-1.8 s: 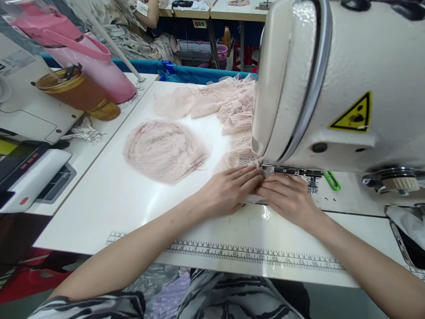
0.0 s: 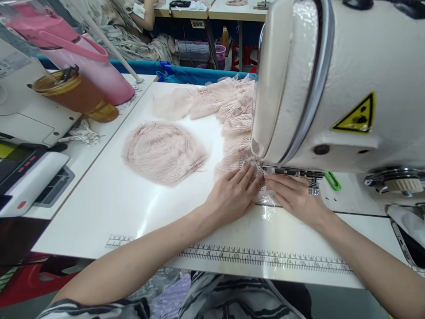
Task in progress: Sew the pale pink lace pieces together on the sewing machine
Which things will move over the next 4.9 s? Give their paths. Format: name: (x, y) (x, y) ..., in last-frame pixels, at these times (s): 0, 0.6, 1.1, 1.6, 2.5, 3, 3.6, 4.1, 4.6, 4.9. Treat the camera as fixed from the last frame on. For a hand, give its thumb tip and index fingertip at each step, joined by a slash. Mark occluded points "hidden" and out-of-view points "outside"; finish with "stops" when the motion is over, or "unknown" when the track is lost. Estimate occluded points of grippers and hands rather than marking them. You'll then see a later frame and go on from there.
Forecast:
pale pink lace piece: (243, 175) (242, 172) (239, 170) (241, 171) (240, 173) (241, 172) (240, 172) (243, 171) (240, 169) (240, 167)
left hand: (255, 194)/(261, 177) (253, 193)/(263, 180) (247, 184)/(257, 177) (250, 194)/(251, 194) (255, 201)/(262, 180) (251, 201)/(263, 180) (253, 197)/(264, 178) (257, 195)/(267, 179) (260, 191)/(266, 176) (255, 193)/(263, 183)
right hand: (274, 189)/(266, 186) (273, 188)/(264, 184) (272, 187)/(260, 187) (268, 192)/(262, 194) (264, 202)/(255, 202) (265, 201)/(257, 202) (268, 199)/(256, 200) (272, 193)/(264, 194) (274, 189)/(265, 189) (272, 191)/(262, 193)

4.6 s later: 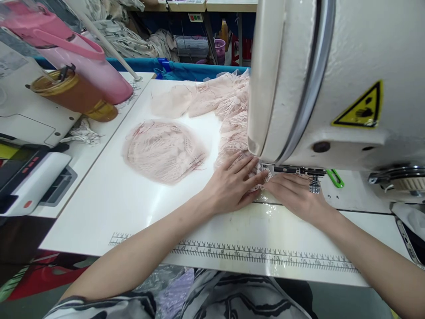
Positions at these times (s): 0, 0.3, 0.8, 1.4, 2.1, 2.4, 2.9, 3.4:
pale pink lace piece: (240, 167) (240, 165) (239, 161) (238, 159) (237, 160) (238, 159) (237, 157) (237, 155)
left hand: (260, 189)/(267, 173) (256, 191)/(263, 181) (251, 185)/(260, 176) (252, 183)/(258, 172) (258, 185)/(262, 171) stops
right hand: (275, 187)/(266, 187) (273, 189)/(263, 191) (268, 187)/(259, 187) (277, 182)/(262, 181) (274, 173)/(268, 174) (272, 178)/(267, 174) (269, 187)/(265, 178) (268, 188)/(264, 176)

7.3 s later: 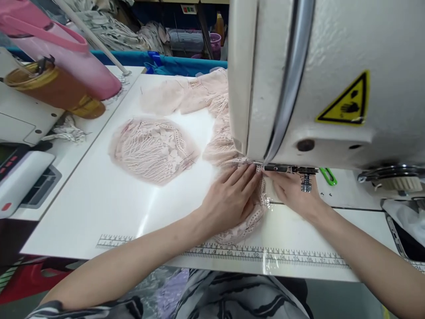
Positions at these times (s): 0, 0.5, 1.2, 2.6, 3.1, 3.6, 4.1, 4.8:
pale pink lace piece: (239, 211) (241, 211) (242, 209) (249, 190) (241, 183) (238, 180) (238, 178) (232, 174)
left hand: (255, 196)/(262, 175) (256, 197)/(262, 175) (257, 194)/(263, 174) (242, 203)/(251, 207) (249, 197)/(249, 202) (252, 205)/(253, 199) (256, 204)/(258, 195) (257, 202)/(252, 192)
right hand: (274, 178)/(263, 171) (274, 180)/(264, 169) (279, 179)/(265, 175) (280, 199)/(264, 196) (267, 206)/(260, 203) (266, 201)/(259, 201) (268, 196)/(262, 193) (264, 196)/(259, 195)

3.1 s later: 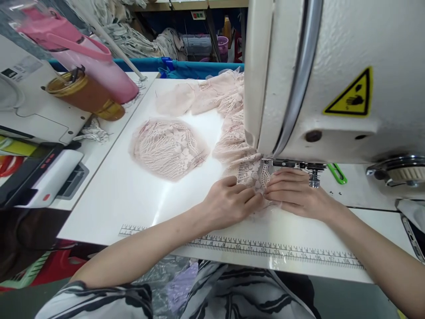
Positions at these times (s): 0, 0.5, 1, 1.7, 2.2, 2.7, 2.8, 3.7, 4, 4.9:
pale pink lace piece: (248, 179) (246, 176) (246, 175) (240, 170) (237, 167) (237, 164) (238, 164) (241, 162) stops
left hand: (256, 192)/(257, 197) (259, 200)/(260, 195) (263, 199)/(266, 191) (264, 198)/(260, 188) (246, 188)/(256, 180) (250, 184)/(257, 177) (250, 183)/(257, 176) (259, 182)/(266, 171) (261, 185)/(268, 178) (260, 183)/(260, 180)
right hand: (274, 201)/(267, 198) (274, 196)/(266, 197) (275, 193)/(269, 189) (271, 192)/(266, 191) (266, 188)/(259, 189) (267, 189)/(257, 189) (268, 187)/(258, 187) (280, 177)/(266, 171) (276, 177)/(266, 171) (268, 182)/(263, 181)

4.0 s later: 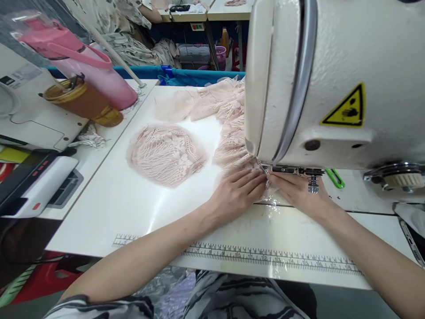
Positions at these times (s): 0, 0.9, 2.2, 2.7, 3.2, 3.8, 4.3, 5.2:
right hand: (275, 183)/(265, 176) (267, 187)/(262, 186) unknown

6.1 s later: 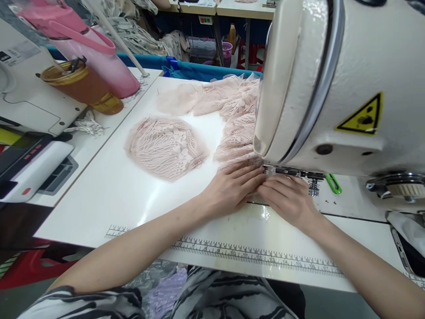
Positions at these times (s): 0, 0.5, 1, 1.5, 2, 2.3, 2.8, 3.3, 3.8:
left hand: (257, 189)/(266, 178) (255, 191)/(265, 178) (256, 187)/(264, 176) (260, 188)/(265, 176) (260, 189)/(265, 176) (259, 188)/(267, 177) (252, 185)/(261, 178) stops
right hand: (267, 190)/(259, 191) (265, 191)/(259, 194) (264, 189)/(258, 192) (269, 188)/(262, 189) (276, 183)/(266, 182) (274, 184)/(266, 180) (266, 195)/(260, 185) (267, 191)/(262, 180) (268, 188)/(266, 174)

